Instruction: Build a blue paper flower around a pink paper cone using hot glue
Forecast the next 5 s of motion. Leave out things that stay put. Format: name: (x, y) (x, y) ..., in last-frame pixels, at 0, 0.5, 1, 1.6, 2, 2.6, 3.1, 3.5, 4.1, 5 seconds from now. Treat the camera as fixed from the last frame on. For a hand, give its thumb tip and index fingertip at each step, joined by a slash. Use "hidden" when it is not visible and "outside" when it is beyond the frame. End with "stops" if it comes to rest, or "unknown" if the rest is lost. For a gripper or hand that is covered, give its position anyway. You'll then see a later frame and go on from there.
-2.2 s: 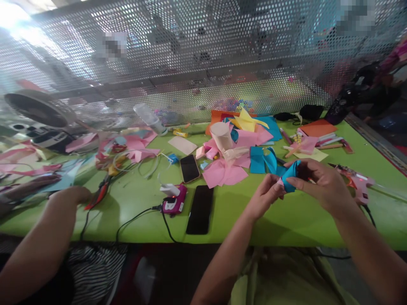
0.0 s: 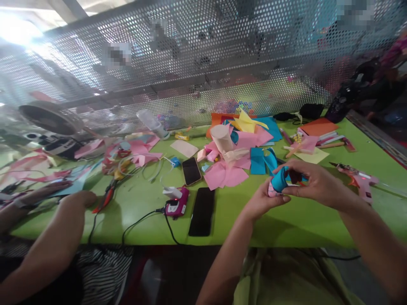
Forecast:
left hand: (297, 205)/(286, 184) (296, 201)/(285, 185) (295, 195)/(280, 184) (295, 195)/(282, 184) (293, 193)/(282, 185) (287, 186)/(279, 180) (288, 189)/(280, 181) (287, 187)/(277, 182) (290, 193)/(276, 184) (284, 187)/(273, 180)
right hand: (279, 189)/(277, 179) (280, 184)/(278, 178) (281, 180)/(283, 178) (281, 176)/(284, 175) (277, 175)/(280, 176) (280, 178)/(283, 174) (276, 182)/(278, 184) (278, 182)/(280, 180) (280, 182)/(282, 185) (283, 183)/(282, 183)

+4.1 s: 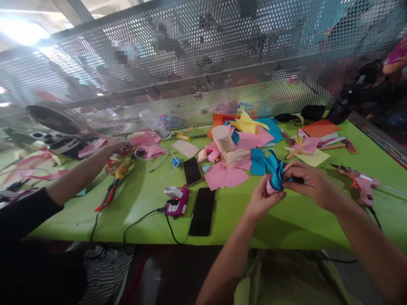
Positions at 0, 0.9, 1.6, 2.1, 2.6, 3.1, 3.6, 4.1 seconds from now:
left hand: (290, 194)/(277, 185) (284, 188)/(273, 182) (281, 187)/(271, 179) (281, 189)/(272, 178) (283, 189)/(277, 180) (289, 192)/(284, 181) (290, 192)/(283, 182) (282, 186)/(277, 177)
right hand: (280, 183)/(282, 186) (283, 184)/(282, 184) (275, 185)/(279, 186) (275, 186)/(280, 186) (279, 186)/(284, 186) (289, 180)/(285, 175) (288, 181)/(287, 180) (284, 185)/(284, 172)

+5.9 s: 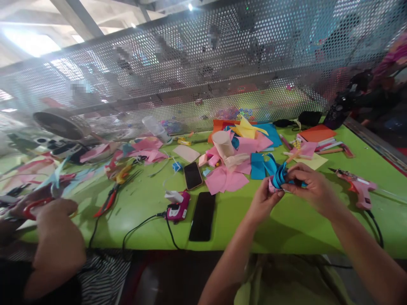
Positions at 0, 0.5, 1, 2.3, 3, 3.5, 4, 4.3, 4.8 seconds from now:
left hand: (285, 191)/(279, 182) (281, 187)/(270, 179) (276, 189)/(270, 176) (277, 187)/(271, 175) (277, 189)/(272, 175) (276, 191)/(272, 175) (280, 191)/(275, 176) stops
right hand: (280, 183)/(284, 187) (282, 185)/(282, 184) (277, 187)/(277, 188) (281, 187)/(279, 183) (278, 188)/(278, 188) (275, 190)/(274, 188) (277, 189)/(278, 190) (277, 189)/(279, 190) (280, 189)/(281, 185)

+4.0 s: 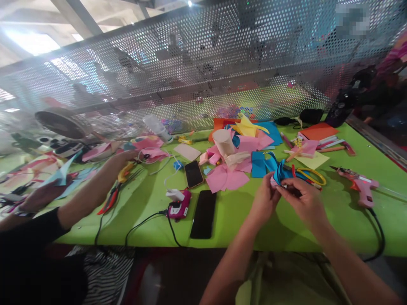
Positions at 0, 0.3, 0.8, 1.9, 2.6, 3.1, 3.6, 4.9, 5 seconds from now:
left hand: (281, 189)/(276, 175) (281, 189)/(276, 176) (280, 188)/(275, 176) (273, 187)/(276, 170) (283, 187)/(278, 176) (284, 186)/(276, 179) (287, 188)/(279, 181) (290, 191)/(286, 183) (290, 191)/(285, 181)
right hand: (278, 187)/(279, 188) (278, 187)/(280, 188) (281, 187)/(282, 183) (279, 191)/(278, 185) (288, 189)/(286, 183) (287, 187)/(285, 183) (287, 187)/(286, 184) (288, 187)/(290, 189) (288, 186)/(291, 189)

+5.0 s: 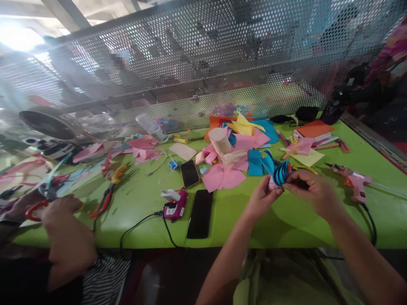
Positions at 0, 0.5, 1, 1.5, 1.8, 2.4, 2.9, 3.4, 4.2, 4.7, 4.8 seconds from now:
pink paper cone with blue petals: (279, 175) (279, 176) (278, 175) (281, 176) (276, 174) (274, 176) (271, 180) (271, 182) (273, 180) (281, 175) (282, 175)
left hand: (285, 189)/(280, 179) (285, 188)/(277, 180) (282, 185)/(277, 177) (283, 187)/(281, 183) (280, 185)/(275, 179) (280, 185)/(272, 169) (276, 184)/(277, 182) (283, 186)/(280, 182) (282, 179)/(279, 177) (295, 189)/(283, 173) (294, 189)/(281, 175)
right hand: (283, 184)/(286, 186) (282, 185)/(285, 186) (287, 183)/(286, 182) (288, 184)/(287, 187) (290, 182)/(292, 178) (276, 190)/(276, 181) (279, 192)/(276, 185) (281, 192)/(279, 186) (285, 191)/(282, 181) (289, 187)/(286, 176) (290, 186)/(286, 175)

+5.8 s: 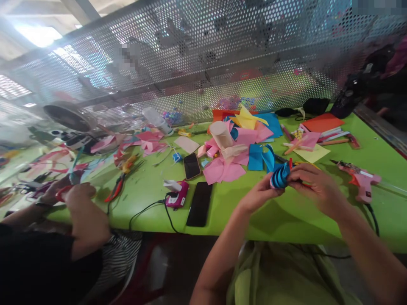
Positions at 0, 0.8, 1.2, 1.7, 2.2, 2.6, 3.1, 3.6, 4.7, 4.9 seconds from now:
left hand: (287, 192)/(282, 183) (287, 195)/(280, 185) (283, 187)/(278, 179) (281, 187)/(278, 178) (283, 187)/(278, 179) (281, 186)/(278, 178) (283, 187)/(279, 178) (283, 183)/(278, 179) stops
right hand: (289, 182)/(287, 185) (286, 182)/(285, 186) (284, 181)/(281, 179) (280, 181)/(282, 183) (280, 181)/(283, 183) (278, 182)/(281, 184) (279, 182)/(280, 183) (276, 181)/(282, 183) (278, 182)/(282, 186) (280, 182)/(282, 185)

